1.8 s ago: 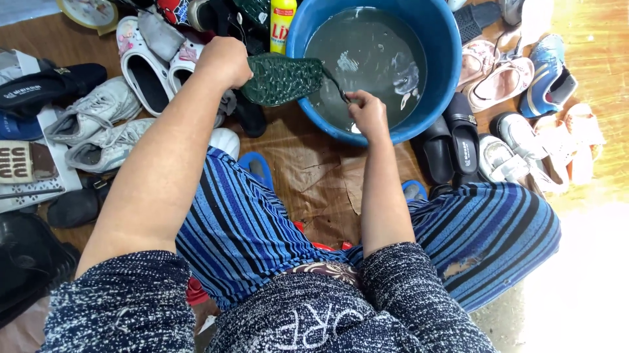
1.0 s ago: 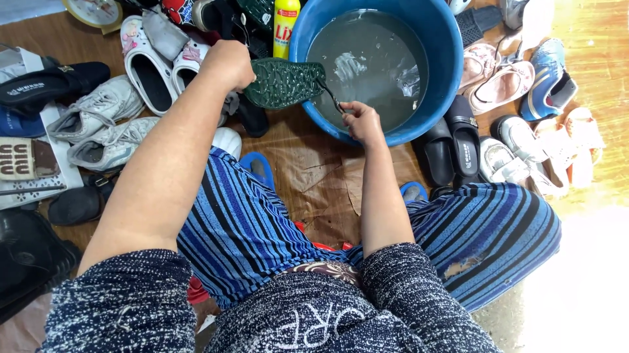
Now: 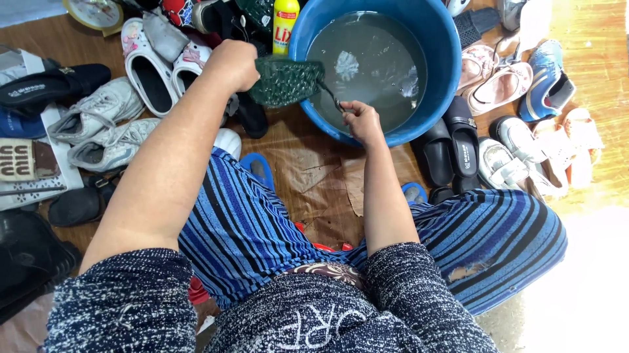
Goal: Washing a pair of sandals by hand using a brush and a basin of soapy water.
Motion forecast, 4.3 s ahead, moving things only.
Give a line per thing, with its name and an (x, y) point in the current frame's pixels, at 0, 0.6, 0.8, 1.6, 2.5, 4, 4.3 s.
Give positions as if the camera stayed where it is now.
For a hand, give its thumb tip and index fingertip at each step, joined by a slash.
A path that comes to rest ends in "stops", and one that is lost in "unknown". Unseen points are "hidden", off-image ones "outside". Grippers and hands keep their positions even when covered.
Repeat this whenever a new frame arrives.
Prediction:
black toothbrush: (335, 100) (382, 103) (341, 89) (338, 87) (340, 96) stops
right hand: (346, 116)/(342, 105) (387, 121)/(383, 120) (350, 110)/(341, 92) (347, 107)/(346, 92) (351, 114)/(347, 103) (360, 108)/(353, 104) (356, 110)/(349, 102)

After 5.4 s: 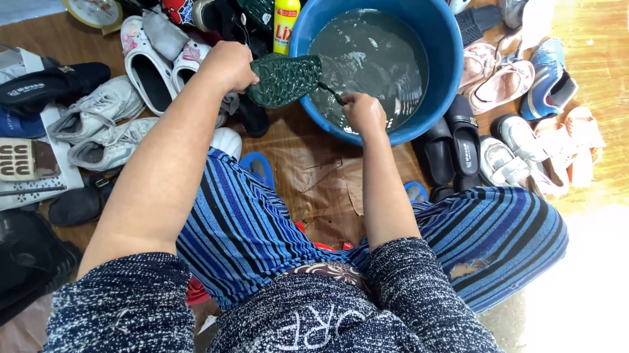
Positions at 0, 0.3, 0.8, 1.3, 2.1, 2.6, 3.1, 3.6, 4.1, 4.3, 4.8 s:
black toothbrush: (336, 95) (343, 97) (332, 99) (322, 94) (337, 97) (349, 94) (339, 99) (341, 96) (335, 94) (338, 93) (343, 97)
left hand: (249, 81)/(244, 73) (249, 80)/(245, 71) (250, 83)/(242, 74) (252, 83)/(242, 83) (252, 82)/(241, 81) (241, 76)/(238, 65) (240, 83)/(240, 69) (241, 82)/(239, 70) (230, 79)/(240, 71) stops
right hand: (351, 110)/(344, 103) (359, 111)/(353, 104) (340, 114)/(336, 108) (328, 114)/(324, 105) (352, 111)/(344, 106) (363, 109)/(356, 99) (355, 116)/(347, 102) (353, 110)/(348, 100) (346, 110)/(340, 97) (352, 107)/(344, 94) (364, 111)/(350, 101)

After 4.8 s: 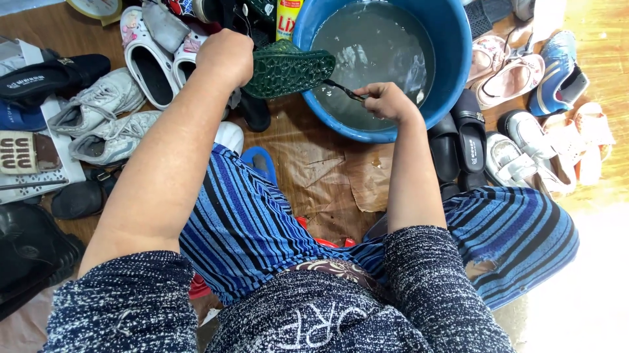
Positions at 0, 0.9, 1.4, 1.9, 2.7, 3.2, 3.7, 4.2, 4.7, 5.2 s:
black toothbrush: (348, 92) (333, 66) (324, 68) (326, 65) (374, 80) (312, 87) (298, 102) (289, 100) (310, 85) (341, 86)
left hand: (230, 68)/(237, 62) (246, 75)/(243, 67) (246, 77)/(242, 70) (244, 79)/(244, 68) (241, 74)/(238, 74) (241, 59)/(236, 67) (236, 57)/(230, 66) stops
right hand: (369, 107)/(355, 96) (332, 93)/(330, 83) (332, 93)/(329, 84) (329, 94)/(328, 88) (374, 97)/(376, 89) (323, 111)/(320, 94) (305, 126)/(304, 104) (296, 123)/(294, 103) (321, 110)/(315, 92) (357, 110)/(350, 91)

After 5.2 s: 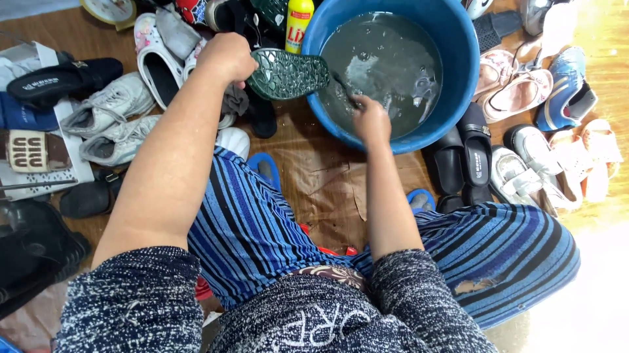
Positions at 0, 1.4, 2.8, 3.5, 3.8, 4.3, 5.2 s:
black toothbrush: (346, 92) (318, 95) (322, 94) (323, 99) (312, 105) (321, 100) (348, 90)
left hand: (243, 63)/(239, 75) (243, 64)/(238, 78) (249, 62)/(243, 60) (244, 56)/(241, 64) (240, 56)/(237, 61) (239, 53)/(235, 58) (247, 55)/(242, 52)
right hand: (361, 115)/(355, 98) (324, 123)/(324, 102) (328, 117)/(329, 96) (327, 128)/(329, 109) (318, 132)/(320, 111) (328, 131)/(329, 110) (358, 117)/(355, 100)

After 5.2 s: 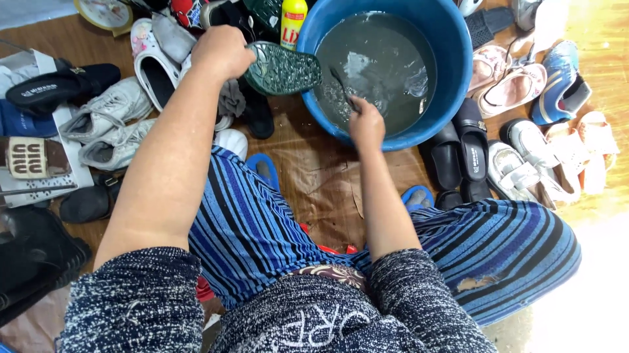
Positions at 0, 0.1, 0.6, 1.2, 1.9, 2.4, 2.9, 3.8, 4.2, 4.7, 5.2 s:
black toothbrush: (345, 91) (315, 90) (301, 89) (287, 73) (326, 91) (340, 95) (368, 103) (315, 95) (317, 107) (317, 115) (315, 117)
left hand: (244, 58)/(239, 56) (244, 56)/(239, 53) (247, 57)/(241, 54) (250, 63)/(248, 59) (249, 70)/(250, 64) (246, 70)/(253, 64) (253, 69)/(252, 62) (245, 61)/(241, 60) (245, 60)/(241, 58) (240, 57)/(238, 56) (243, 49)/(241, 58)
right hand: (356, 118)/(352, 101) (325, 117)/(320, 96) (308, 122)/(305, 96) (301, 116)/(299, 88) (330, 118)/(332, 96) (344, 117)/(344, 101) (378, 113)/(374, 113) (323, 119)/(321, 99) (321, 131)/(319, 117) (318, 132)/(314, 123) (317, 134)/(314, 126)

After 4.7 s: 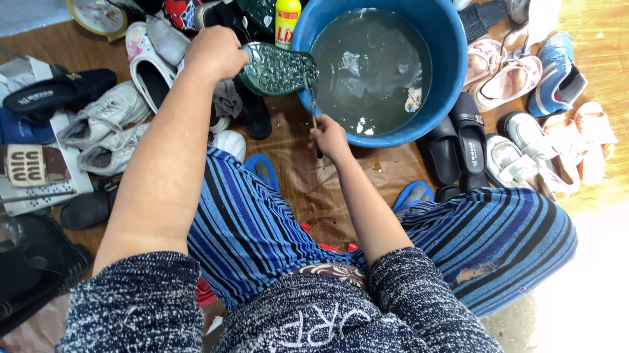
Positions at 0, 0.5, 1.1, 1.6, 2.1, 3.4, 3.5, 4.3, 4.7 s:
dark green sandal: (276, 70) (274, 67) (276, 66) (311, 94) (306, 82) (390, 124) (396, 117) (398, 115) (380, 90)
black toothbrush: (313, 116) (311, 118) (316, 116) (381, 87) (379, 88) (387, 119) (388, 117) (404, 87) (414, 68)
left hand: (235, 60)/(234, 59) (238, 52)/(236, 61) (244, 62)/(239, 64) (290, 90)/(288, 91) (285, 84)/(282, 87) (359, 208)/(354, 208) (355, 205)/(352, 203) (356, 197)/(355, 195) (376, 134)/(383, 127)
right hand: (315, 133)/(311, 124) (314, 135)/(310, 127) (317, 131)/(313, 123) (374, 100)/(373, 94) (372, 100)/(371, 95) (408, 133)/(404, 112) (412, 128)/(412, 105) (409, 127)/(407, 112) (396, 115)/(417, 72)

